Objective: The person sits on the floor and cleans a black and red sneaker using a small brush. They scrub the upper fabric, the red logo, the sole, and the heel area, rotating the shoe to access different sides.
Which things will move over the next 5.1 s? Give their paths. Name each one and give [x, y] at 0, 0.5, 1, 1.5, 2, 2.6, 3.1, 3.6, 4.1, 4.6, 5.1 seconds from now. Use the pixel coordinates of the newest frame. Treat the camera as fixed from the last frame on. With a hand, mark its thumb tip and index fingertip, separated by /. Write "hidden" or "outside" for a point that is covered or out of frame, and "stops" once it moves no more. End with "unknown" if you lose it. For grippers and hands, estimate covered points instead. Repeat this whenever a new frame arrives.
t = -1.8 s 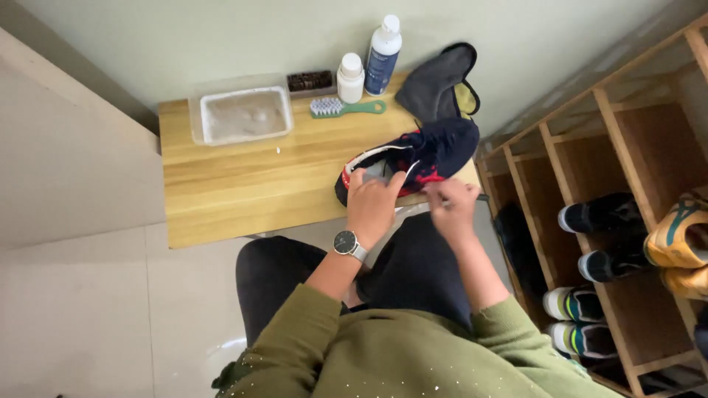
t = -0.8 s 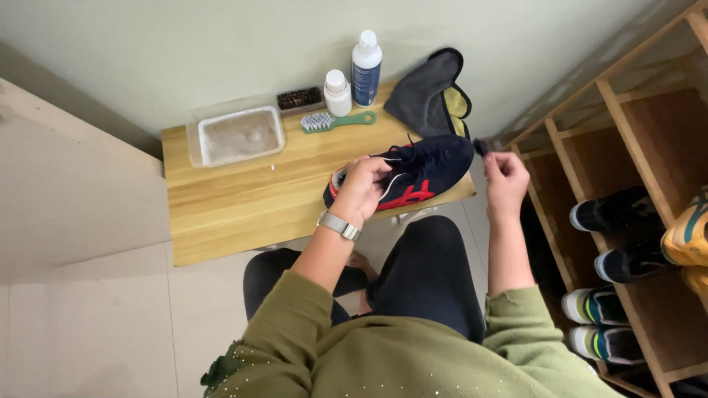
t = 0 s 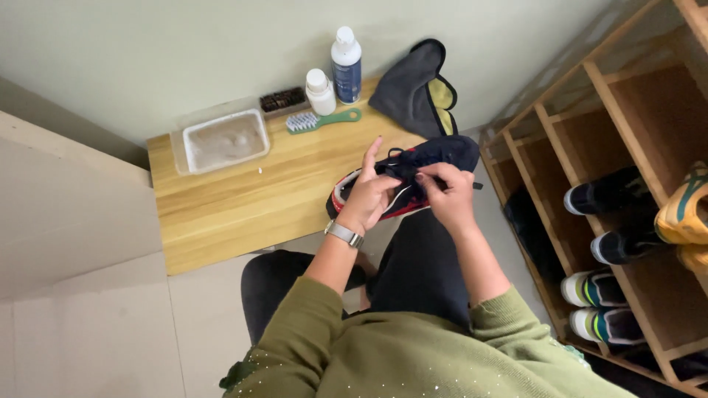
small black brush: [442, 181] [444, 183] [445, 187] [448, 199] [443, 195] [445, 186] [443, 196] [445, 200] [445, 203] [441, 195] [442, 194]
left hand: [397, 184]/[378, 145] [392, 188]/[359, 146] [396, 193]/[363, 146] [404, 196]/[364, 154] [404, 199]/[367, 149] [404, 197]/[369, 144] [402, 196]/[364, 148] [407, 190]/[362, 148] [403, 193]/[365, 152] [405, 195]/[368, 150] [407, 197]/[382, 149]
right hand: [416, 173]/[418, 171] [423, 178]/[415, 184] [424, 184]/[419, 189] [431, 192]/[428, 199] [430, 187]/[423, 193] [433, 173]/[427, 179] [430, 184]/[426, 193] [430, 189]/[427, 198] [429, 193]/[426, 198] [426, 186]/[423, 192] [427, 186]/[425, 188]

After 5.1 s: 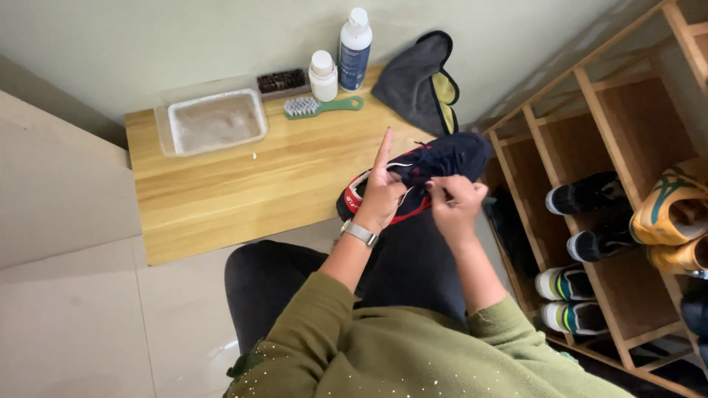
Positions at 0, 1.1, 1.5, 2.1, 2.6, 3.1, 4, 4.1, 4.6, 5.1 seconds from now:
small black brush: [447, 191] [484, 188] [482, 183] [497, 181] [501, 182] [504, 177] [486, 181] [497, 173] [480, 184] [461, 201]
left hand: [408, 192]/[385, 142] [407, 195]/[387, 142] [407, 193]/[388, 134] [405, 193]/[388, 133] [407, 194]/[395, 133] [408, 191]/[397, 130] [403, 189]/[390, 137] [405, 187]/[392, 137] [404, 190]/[388, 139] [402, 191]/[383, 137]
right hand: [431, 182]/[430, 184] [468, 174]/[465, 179] [469, 168]/[464, 170] [476, 164]/[474, 170] [480, 166]/[479, 169] [485, 162]/[486, 162] [467, 167]/[468, 170] [487, 158]/[484, 161] [463, 171]/[461, 174] [447, 186]/[445, 190]

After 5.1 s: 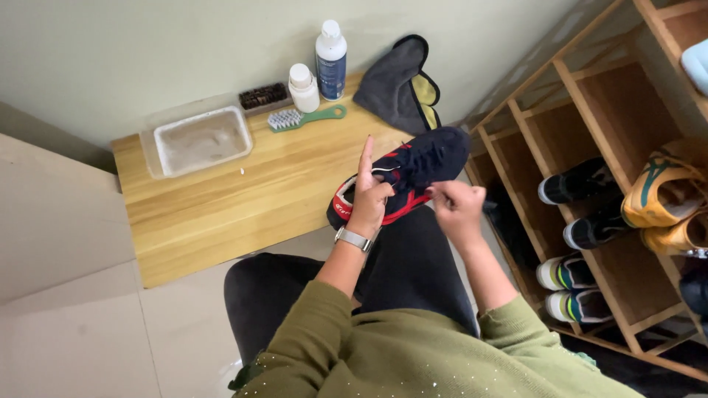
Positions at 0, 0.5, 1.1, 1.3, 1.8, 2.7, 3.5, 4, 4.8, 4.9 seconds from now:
small black brush: [447, 199] [453, 192] [461, 184] [463, 180] [464, 177] [443, 204] [443, 204] [472, 183] [423, 224] [436, 206]
left hand: [389, 194]/[366, 142] [396, 205]/[377, 144] [397, 210]/[382, 149] [397, 212]/[384, 149] [397, 209]/[384, 149] [405, 221]/[394, 160] [401, 217]/[383, 156] [410, 192]/[385, 131] [377, 228]/[338, 181] [382, 226]/[337, 180]
right hand: [432, 186]/[430, 190] [438, 181]/[434, 185] [443, 176]/[438, 179] [453, 168]/[449, 171] [452, 167]/[449, 169] [422, 195]/[422, 196] [425, 193]/[425, 196] [468, 177]/[464, 181] [404, 212]/[408, 216] [417, 194]/[418, 204]

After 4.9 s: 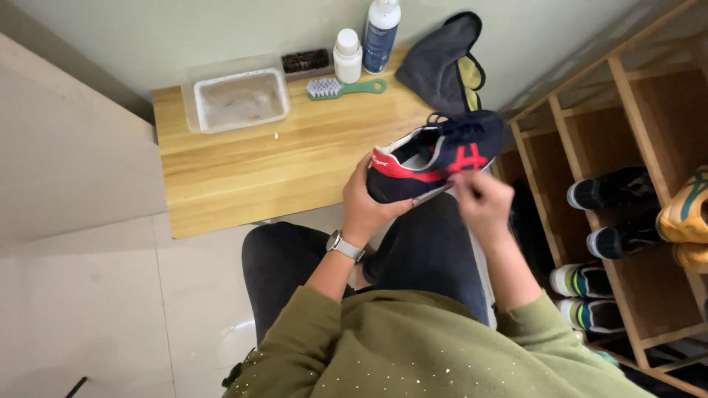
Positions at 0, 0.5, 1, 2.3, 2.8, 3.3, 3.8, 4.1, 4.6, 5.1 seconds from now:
black and red sneaker: [436, 156] [425, 147] [414, 137] stops
small black brush: [471, 189] [467, 185] [439, 185] [452, 166] [452, 167] [449, 170] [452, 170] [492, 147] [495, 150] [500, 126]
left hand: [415, 202]/[373, 150] [406, 184]/[366, 153] [385, 166]/[354, 152] [388, 186]/[376, 141] [387, 188]/[376, 140] [387, 186]/[375, 140] [387, 186]/[375, 140] stops
right hand: [453, 175]/[453, 184] [454, 175]/[459, 189] [419, 176]/[423, 179] [434, 155]/[435, 160] [432, 156]/[438, 163] [433, 160]/[439, 167] [436, 157]/[444, 172] [474, 133]/[481, 146] [483, 122]/[489, 131] [491, 116]/[493, 122]

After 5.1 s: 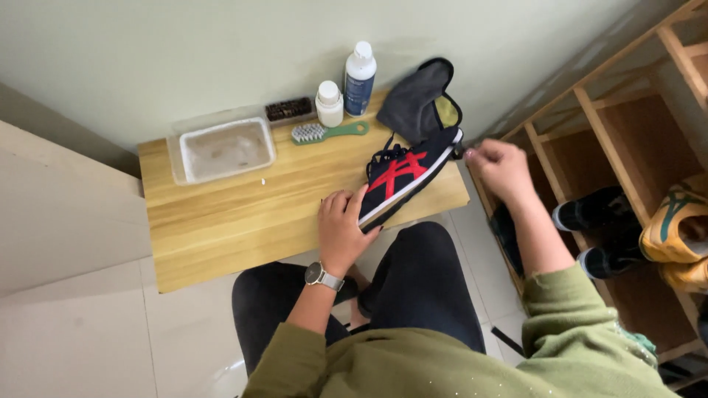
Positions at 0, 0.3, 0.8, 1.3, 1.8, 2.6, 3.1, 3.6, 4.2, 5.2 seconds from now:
black and red sneaker: [399, 178] [398, 181] [396, 180] [396, 178] [395, 178] [390, 187] [404, 209] [410, 214] [407, 215] [396, 207]
small black brush: [480, 164] [480, 150] [478, 162] [433, 213] [416, 224] [465, 228] [469, 225] [452, 207] [453, 202] [459, 190]
left hand: [376, 227]/[366, 186] [377, 230]/[366, 187] [376, 227]/[364, 187] [375, 226]/[361, 187] [374, 227]/[360, 187] [377, 258]/[370, 222] [379, 248]/[389, 244] [392, 257]/[393, 258] [394, 259]/[396, 260] [372, 256]/[373, 258]
right hand: [470, 154]/[473, 160] [473, 147]/[476, 157] [466, 163]/[472, 169] [421, 204]/[423, 215] [403, 214]/[413, 224] [453, 218]/[457, 228] [460, 215]/[460, 225] [444, 201]/[450, 211] [438, 196]/[444, 202] [443, 174]/[448, 186]

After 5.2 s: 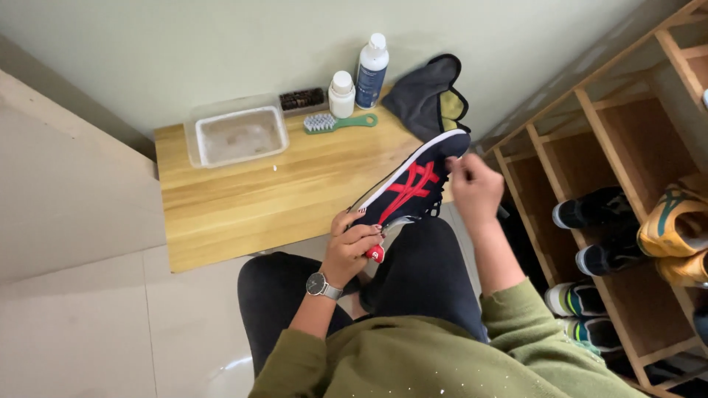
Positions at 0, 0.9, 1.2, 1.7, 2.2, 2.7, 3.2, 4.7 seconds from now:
black and red sneaker: [407, 191] [412, 195] [414, 195] [411, 192] [391, 186] [387, 181] [387, 183] [404, 182]
small black brush: [468, 177] [484, 171] [496, 163] [497, 160] [485, 170] [477, 173] [479, 184] [463, 184]
left hand: [382, 238]/[384, 240] [378, 243]/[388, 246] [376, 246]/[387, 247] [377, 245]/[386, 246] [335, 213]/[340, 176] [391, 209]/[387, 179] [394, 210]/[385, 186] [405, 173]/[406, 175]
right hand: [452, 161]/[457, 173] [469, 158]/[474, 170] [481, 155]/[486, 164] [487, 150]/[490, 160] [484, 163]/[483, 170] [470, 166]/[474, 171] [461, 165]/[464, 172] [446, 171]/[448, 176]

